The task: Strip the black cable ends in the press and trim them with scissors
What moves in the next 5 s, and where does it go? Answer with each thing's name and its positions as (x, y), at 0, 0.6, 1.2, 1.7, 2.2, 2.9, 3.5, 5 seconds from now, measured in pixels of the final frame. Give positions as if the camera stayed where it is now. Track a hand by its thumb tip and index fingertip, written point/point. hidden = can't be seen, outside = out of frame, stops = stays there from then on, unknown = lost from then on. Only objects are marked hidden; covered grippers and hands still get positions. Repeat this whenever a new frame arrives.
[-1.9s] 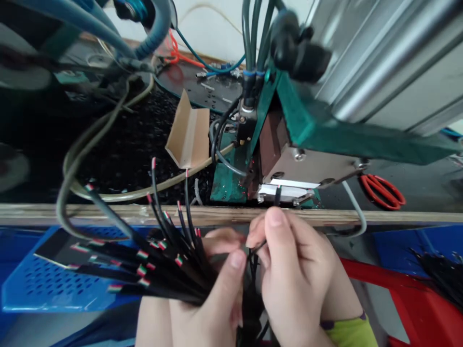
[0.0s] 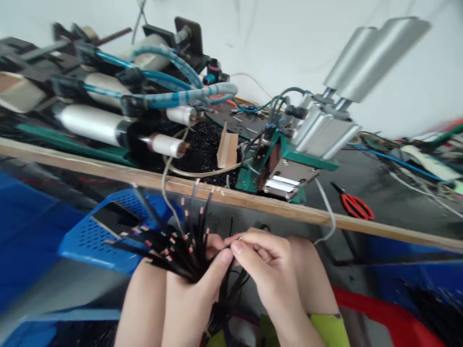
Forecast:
bundle of black cables: (187, 258) (194, 258) (194, 261) (195, 263) stops
red-handled scissors: (353, 203) (349, 199) (272, 294) (271, 296) (271, 293) (273, 294) (273, 297) (276, 294)
left hand: (229, 243)/(221, 248) (235, 250)/(230, 261) (237, 255)/(232, 270) (237, 254)/(234, 270) (237, 256)/(233, 272) stops
right hand: (231, 243)/(220, 252) (352, 192)/(366, 208) (249, 296)/(254, 330) (252, 294)/(263, 329) (249, 294)/(264, 332) (251, 298)/(261, 333) (249, 298)/(262, 334) (249, 295)/(261, 338)

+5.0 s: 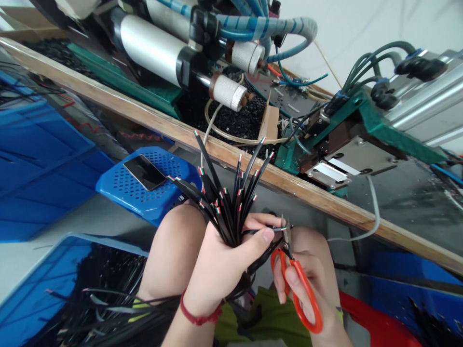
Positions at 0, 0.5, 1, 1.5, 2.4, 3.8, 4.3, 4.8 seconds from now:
bundle of black cables: (231, 224) (231, 223) (227, 215) (254, 221) (269, 195) (287, 181) (283, 181) (274, 185)
red-handled scissors: (293, 271) (290, 274) (344, 237) (396, 203) stops
left hand: (277, 227)/(273, 239) (278, 227)/(275, 237) (267, 211)/(262, 223) (275, 217)/(276, 214) (305, 194)/(292, 207) unknown

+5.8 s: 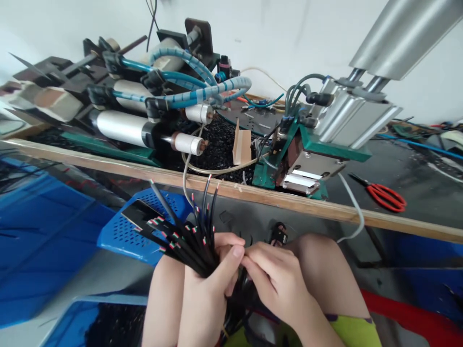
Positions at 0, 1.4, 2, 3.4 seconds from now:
bundle of black cables: (198, 252) (235, 246) (250, 244) (235, 245)
red-handled scissors: (381, 195) (415, 185) (310, 294) hidden
left hand: (239, 238)/(236, 243) (265, 246)/(270, 261) (269, 253)/(276, 269) (268, 246)/(270, 254)
right hand: (247, 253)/(249, 278) (395, 175)/(400, 185) (278, 287)/(309, 311) unknown

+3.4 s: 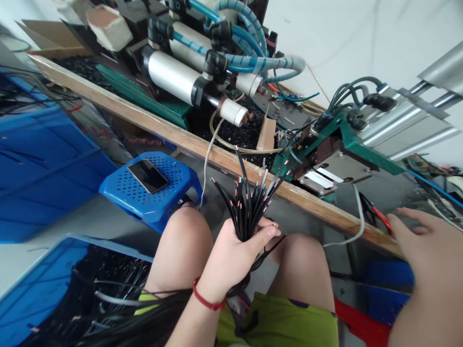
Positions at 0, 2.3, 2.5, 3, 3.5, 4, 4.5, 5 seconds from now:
red-handled scissors: hidden (388, 206) (372, 212) (306, 267) (293, 261) (289, 261) stops

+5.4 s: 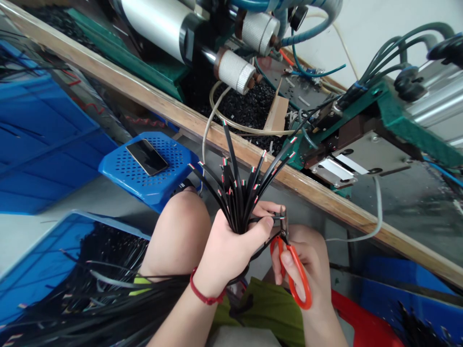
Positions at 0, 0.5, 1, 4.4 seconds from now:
bundle of black cables: (239, 209) (239, 208) (232, 205) (268, 184)
red-handled scissors: (290, 260) (287, 260) (389, 209) (393, 205)
left hand: (277, 220)/(274, 226) (277, 220)/(273, 227) (273, 206)/(273, 208) (296, 190)/(284, 191)
right hand: (278, 247)/(275, 285) (274, 252)/(273, 286) (395, 204)/(396, 213) (314, 181)/(298, 186)

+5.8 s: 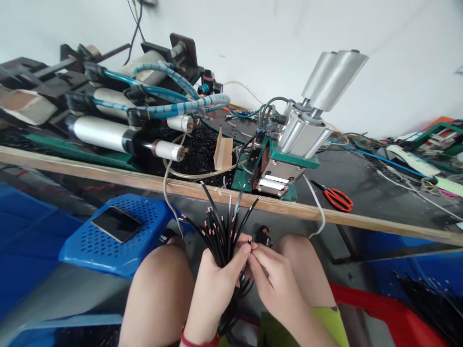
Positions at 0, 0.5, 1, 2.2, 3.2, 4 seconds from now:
red-handled scissors: (334, 197) (330, 198) hidden (279, 289) (275, 290) (270, 288)
left hand: (252, 241)/(249, 243) (239, 237)/(240, 242) (240, 239)/(240, 240) (245, 243)/(248, 252) (244, 247)/(249, 257) (243, 246)/(249, 259)
right hand: (247, 251)/(243, 273) (340, 197)/(341, 201) unknown

